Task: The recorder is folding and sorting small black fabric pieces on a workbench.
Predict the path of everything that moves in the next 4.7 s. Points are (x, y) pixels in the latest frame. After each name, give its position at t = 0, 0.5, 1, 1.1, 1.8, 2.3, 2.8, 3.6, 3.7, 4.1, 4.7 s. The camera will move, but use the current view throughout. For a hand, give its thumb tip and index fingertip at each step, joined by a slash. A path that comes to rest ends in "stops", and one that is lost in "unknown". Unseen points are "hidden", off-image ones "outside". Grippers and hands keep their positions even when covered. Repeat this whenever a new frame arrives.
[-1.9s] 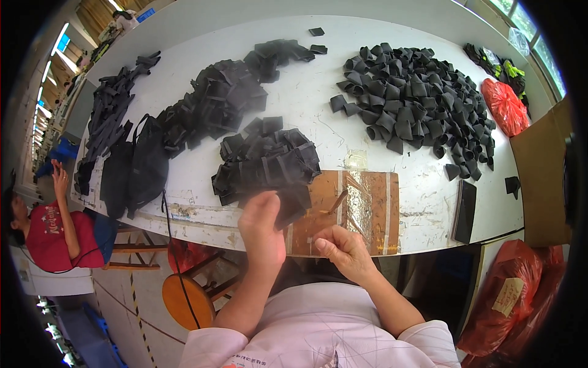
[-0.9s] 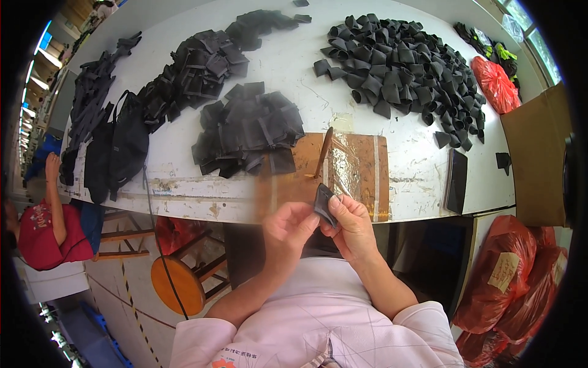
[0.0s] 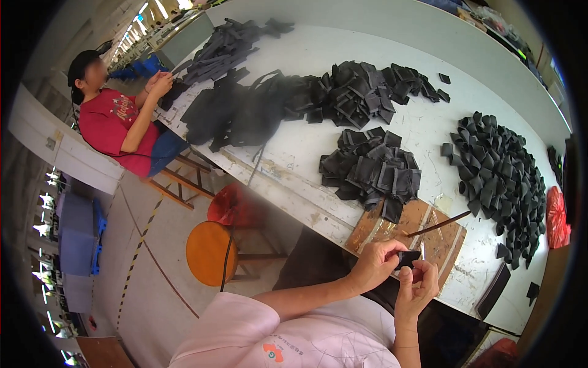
small black fabric piece: (408, 259) (408, 253) (407, 255) (402, 257) (408, 255) (408, 252) (404, 253) (402, 255) (407, 253) (449, 214) (445, 226)
left hand: (397, 257)/(404, 251) (401, 257)/(404, 248) (401, 256)/(400, 256) (398, 254)/(398, 254) (399, 257)/(398, 259) (397, 258)/(397, 257) (393, 254)/(394, 253) (393, 247)/(395, 244) (398, 242)/(401, 238) (439, 204)/(444, 198) (439, 215)/(441, 207)
right hand: (406, 265)/(416, 266) (408, 260)/(408, 262) (406, 261)/(405, 264) (404, 260)/(403, 263) (404, 262)/(405, 261) (405, 259)/(406, 260) (402, 261)/(407, 259) (415, 253)/(409, 258) (419, 249)/(410, 259) (465, 199)/(454, 218) (458, 208)/(446, 224)

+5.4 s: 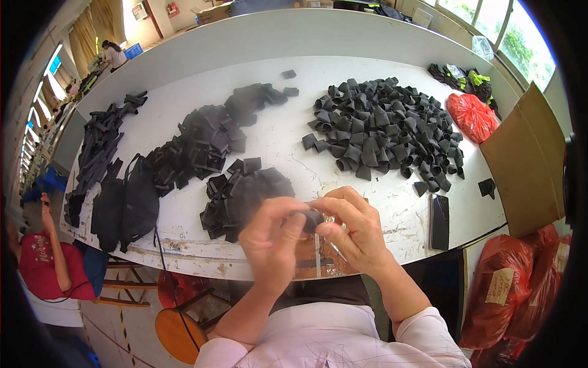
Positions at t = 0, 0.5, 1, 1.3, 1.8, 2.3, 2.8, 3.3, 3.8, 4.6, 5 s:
small black fabric piece: (311, 221) (304, 218) (324, 209) (326, 203) (330, 210) hidden hidden hidden hidden hidden hidden
small black fabric piece: (280, 226) (280, 226) (280, 226) (280, 226) (280, 226) (280, 226) (300, 259) (309, 271) (302, 264) (308, 262) (311, 268)
left hand: (300, 214)/(301, 208) (285, 218)/(287, 210) (319, 210)/(315, 204) (317, 206)/(312, 203) (324, 223)/(321, 217) (285, 240)/(275, 236) (282, 255)/(284, 252) (288, 264)/(294, 262) (297, 266)/(299, 266) (308, 262)/(305, 252) (309, 268)/(308, 260)
right hand: (319, 221)/(321, 204) (311, 224)/(316, 216) (325, 210)/(334, 211) (327, 206)/(336, 211) (342, 213)/(343, 212) (377, 200)/(371, 199) (322, 254)/(315, 264) (316, 254)/(314, 259) (315, 257)/(322, 255) (320, 258)/(319, 257) (324, 255)/(325, 264)

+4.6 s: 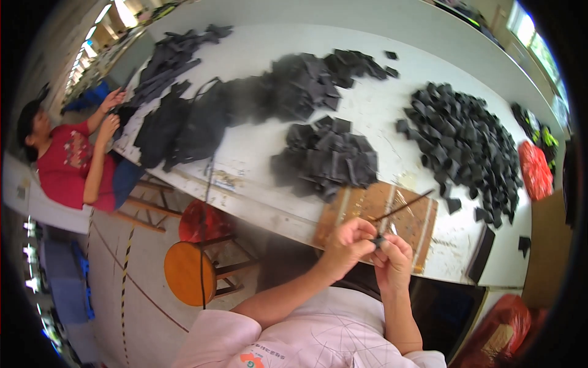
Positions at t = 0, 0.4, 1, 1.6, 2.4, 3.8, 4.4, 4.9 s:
small black fabric piece: (378, 242) (382, 249) (406, 209) (407, 200) (392, 195) (414, 196) hidden hidden
left hand: (372, 243)/(373, 231) (375, 249)/(377, 240) (395, 198)/(403, 189) (409, 201)/(419, 176) (382, 181)/(386, 180) (407, 200)/(402, 199) (365, 200)/(363, 193) (352, 167)/(346, 166)
right hand: (384, 242)/(382, 242) (391, 241)/(388, 250) (422, 191)/(411, 204) (435, 193)/(420, 195) (402, 208)/(410, 202) (424, 199)/(424, 204) (428, 197)/(424, 198) (414, 212)/(415, 211)

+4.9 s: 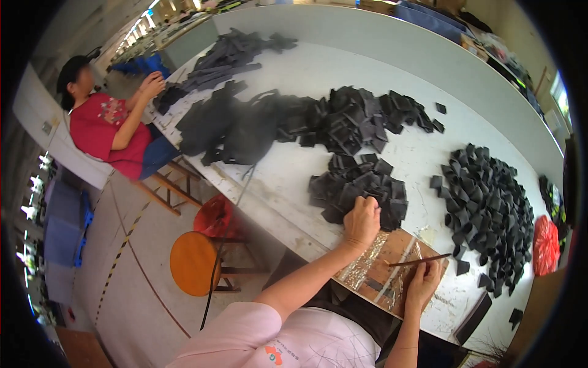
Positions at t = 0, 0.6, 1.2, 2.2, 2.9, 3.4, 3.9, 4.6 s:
small black fabric piece: hidden (380, 237) (384, 287) (396, 276) (385, 276) (418, 279) (421, 255) (421, 247)
left hand: (378, 209)/(373, 207) (372, 232)/(368, 223) (381, 286)/(384, 268) (388, 281)/(385, 280) (379, 280)/(385, 267) (410, 268)/(426, 251) (420, 238)/(422, 209) (408, 237)/(416, 235)
right hand: (424, 263)/(425, 263) (427, 262)/(428, 262) (392, 287)/(390, 282) (396, 283)/(399, 282) (390, 281)/(390, 280) (438, 263)/(426, 273) (434, 247)/(431, 245) (423, 258)/(430, 255)

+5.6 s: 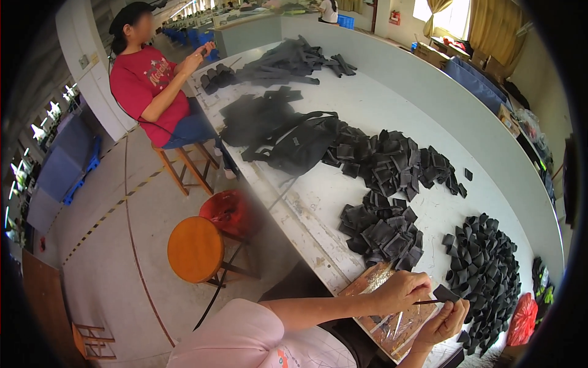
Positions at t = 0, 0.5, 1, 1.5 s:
left hand: (427, 292)/(424, 289) (375, 262)/(373, 262) stops
right hand: (455, 303)/(455, 303) (450, 302)/(449, 305) (435, 304)/(436, 303) (441, 305)/(442, 310)

